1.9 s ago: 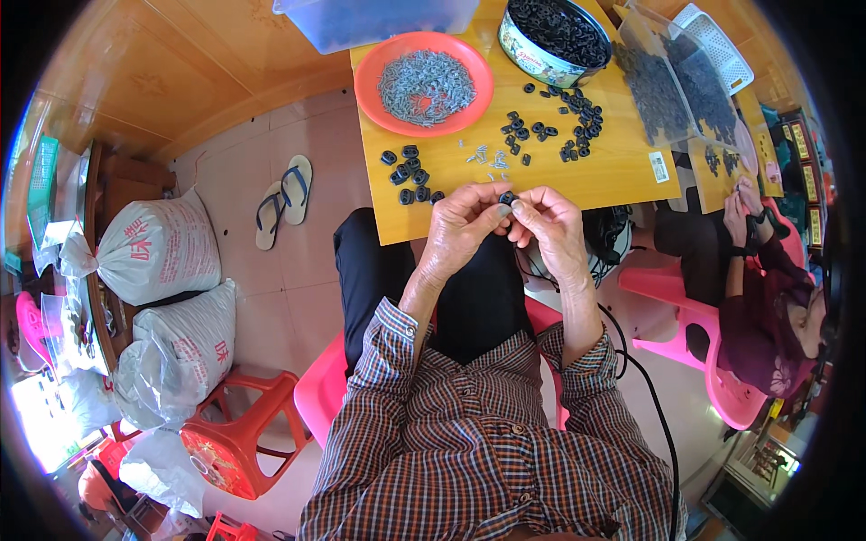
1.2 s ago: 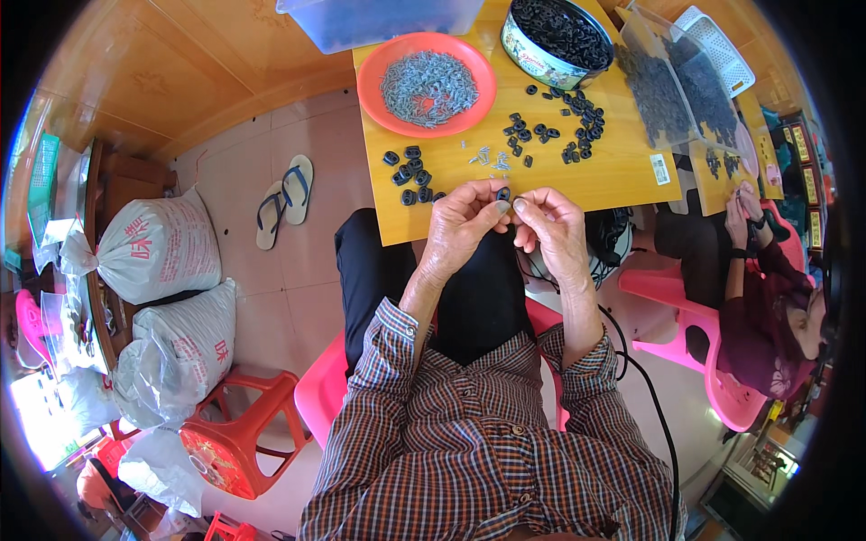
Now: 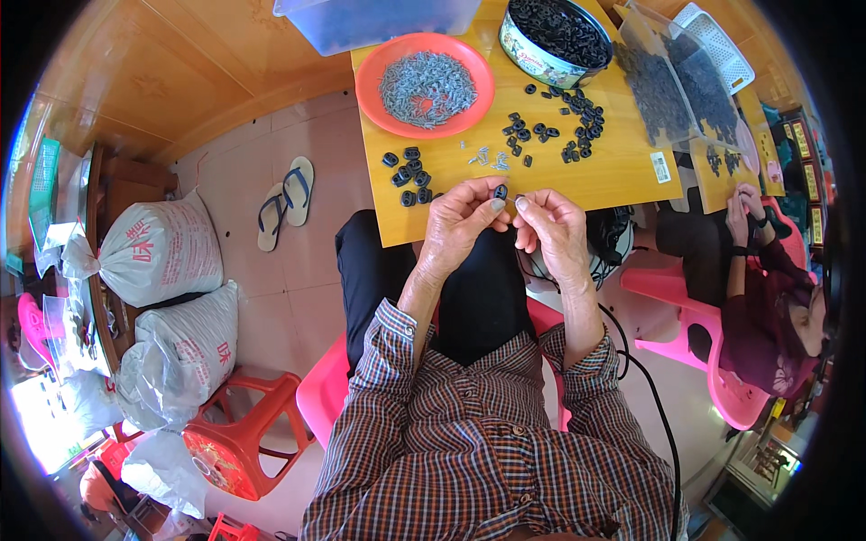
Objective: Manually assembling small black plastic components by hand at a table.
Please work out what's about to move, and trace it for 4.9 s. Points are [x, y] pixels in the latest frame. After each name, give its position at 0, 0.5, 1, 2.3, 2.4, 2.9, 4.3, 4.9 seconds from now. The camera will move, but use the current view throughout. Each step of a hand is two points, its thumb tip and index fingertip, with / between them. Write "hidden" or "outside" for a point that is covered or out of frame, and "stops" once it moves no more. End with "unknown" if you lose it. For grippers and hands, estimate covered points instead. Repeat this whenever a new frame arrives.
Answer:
small black plastic assembly: [499, 192] [502, 193] [506, 197] [508, 204] [507, 205] [510, 214] [487, 223] [477, 231]
left hand: [496, 203]/[501, 182] [498, 205]/[502, 184] [502, 208]/[506, 187] [505, 215]/[511, 196] [504, 215]/[511, 199] [505, 222]/[513, 208] [486, 240]/[487, 210] [478, 248]/[480, 223]
right hand: [524, 201]/[521, 210] [523, 201]/[524, 213] [522, 201]/[522, 215] [521, 208]/[522, 218] [520, 210]/[522, 218] [520, 216]/[522, 224] [501, 228]/[500, 233] [489, 233]/[492, 242]

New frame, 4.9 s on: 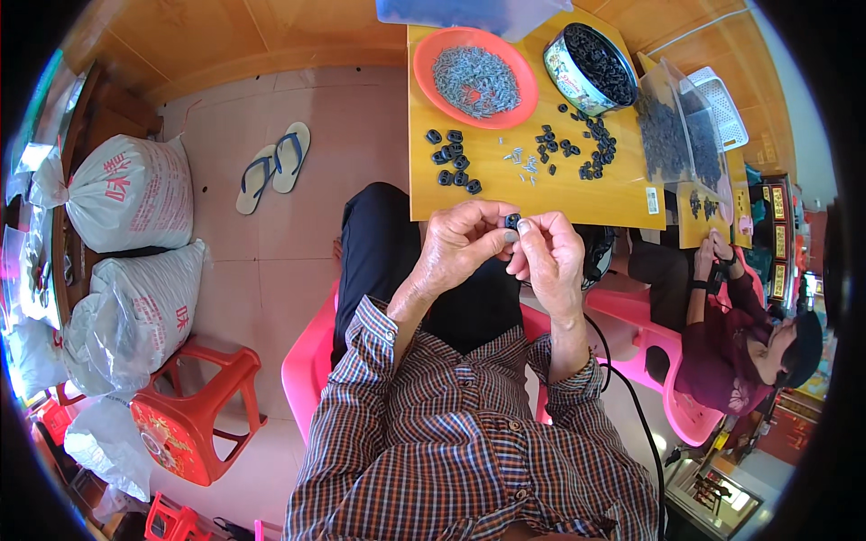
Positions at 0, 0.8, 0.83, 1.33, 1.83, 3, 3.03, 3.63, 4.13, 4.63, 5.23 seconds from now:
small black plastic assembly: [511, 220] [505, 224] [505, 224] [500, 227] [504, 237] [490, 220] [484, 218] [463, 216] [312, 233] hidden hidden
left hand: [509, 236]/[514, 213] [500, 240]/[507, 212] [500, 241]/[507, 212] [499, 244]/[505, 216] [503, 249]/[510, 231] [478, 219]/[487, 215] [479, 218]/[488, 213] [452, 222]/[456, 216] [307, 229]/[313, 229] [125, 330]/[128, 327] [252, 199]/[260, 191]
right hand: [525, 224]/[523, 233] [524, 224]/[514, 235] [522, 225]/[513, 235] [513, 230]/[513, 239] [517, 237]/[520, 248] [493, 221]/[490, 223] [493, 221]/[490, 221] [465, 217]/[466, 209] [456, 230]/[455, 216] [457, 233]/[455, 223] [460, 238]/[461, 229]

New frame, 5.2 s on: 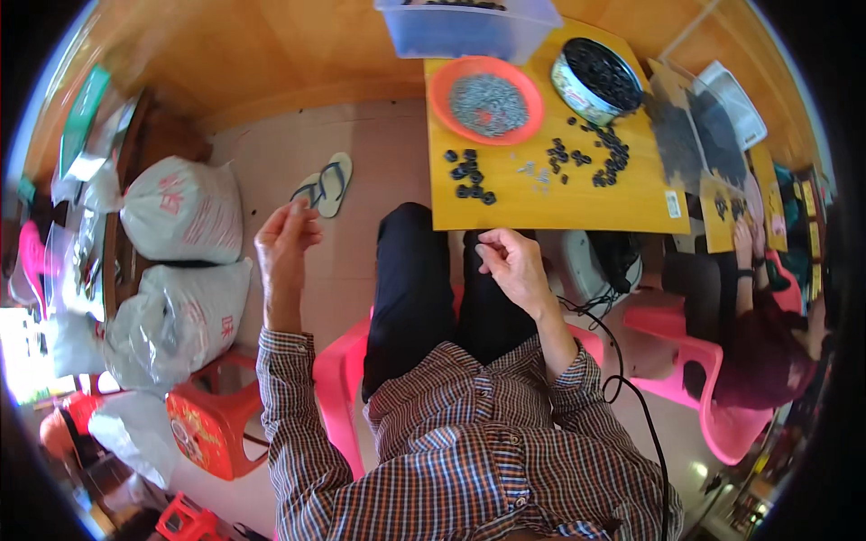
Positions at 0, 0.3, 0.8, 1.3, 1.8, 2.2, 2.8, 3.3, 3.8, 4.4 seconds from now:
small black plastic ring piece: [564, 179] [564, 179] [567, 181] [567, 188] [547, 201] [541, 218] [538, 209] [538, 204] [543, 195] [561, 190]
left hand: [297, 210]/[305, 204] [476, 231]/[482, 228] [534, 256]/[535, 254] [531, 262]/[533, 259] [529, 226]/[533, 222] [531, 222]/[533, 221] [525, 210]/[529, 211] [525, 203]/[528, 208] [534, 198]/[538, 206] [518, 182]/[517, 178]
right hand: [483, 247]/[483, 238] [543, 217]/[544, 213] [573, 188]/[575, 181] [568, 189]/[571, 186] [555, 203]/[552, 199] [546, 220]/[540, 214] [542, 215]/[541, 209] [547, 213]/[543, 198] [549, 206]/[551, 195] [562, 200]/[560, 196]

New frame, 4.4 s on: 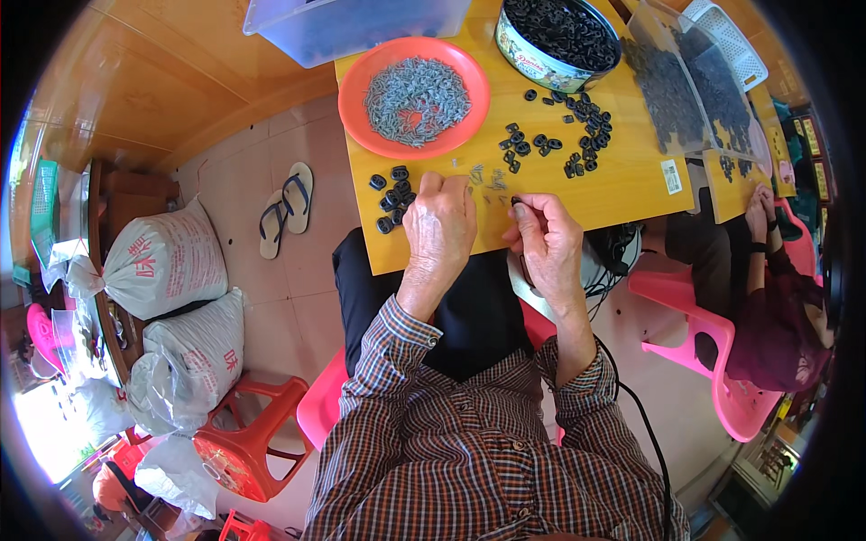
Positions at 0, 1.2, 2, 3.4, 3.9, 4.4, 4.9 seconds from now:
small black plastic ring piece: [516, 202] [520, 200] [502, 215] [500, 217] [496, 223] [504, 214] [503, 214]
tiny gray pin: hidden [488, 195] [492, 213] [491, 216] [489, 224] [487, 212] [496, 214]
left hand: [464, 193]/[463, 187] [480, 196]/[479, 191] [481, 213]/[480, 201] [483, 215]/[481, 206] [481, 221]/[482, 214] [480, 212]/[487, 203] [487, 213]/[490, 211]
right hand: [521, 208]/[518, 202] [527, 205]/[522, 210] [511, 219]/[507, 222] [508, 222]/[506, 224] [504, 229]/[506, 232] [512, 220]/[511, 226] [511, 218]/[511, 226]

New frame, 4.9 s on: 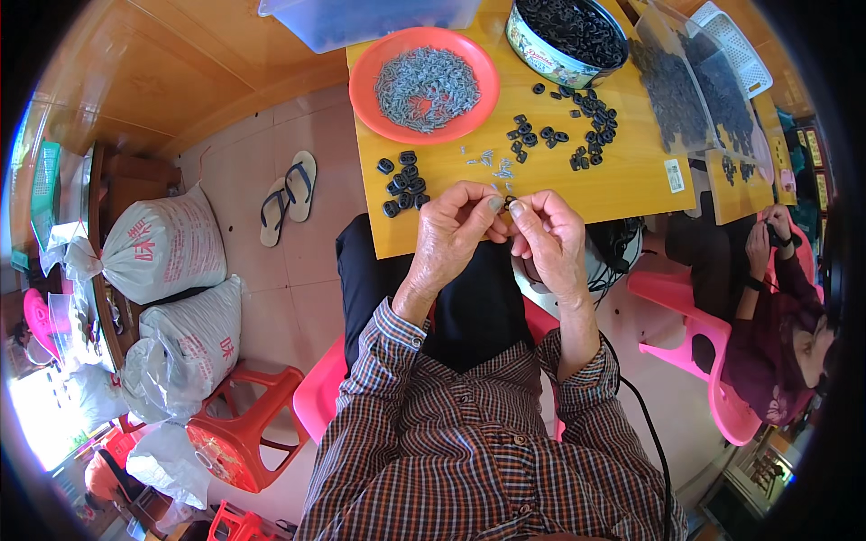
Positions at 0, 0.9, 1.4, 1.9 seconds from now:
small black plastic ring piece: [510, 202] [540, 187] [558, 180] [558, 179]
tiny gray pin: [503, 202] [537, 188] [554, 178] [554, 177]
left hand: [495, 200]/[497, 199] [513, 180]/[515, 173] [520, 147]/[521, 141] [518, 162]/[526, 149]
right hand: [518, 206]/[518, 214] [544, 193]/[542, 201] [564, 185]/[559, 193] [564, 184]/[558, 192]

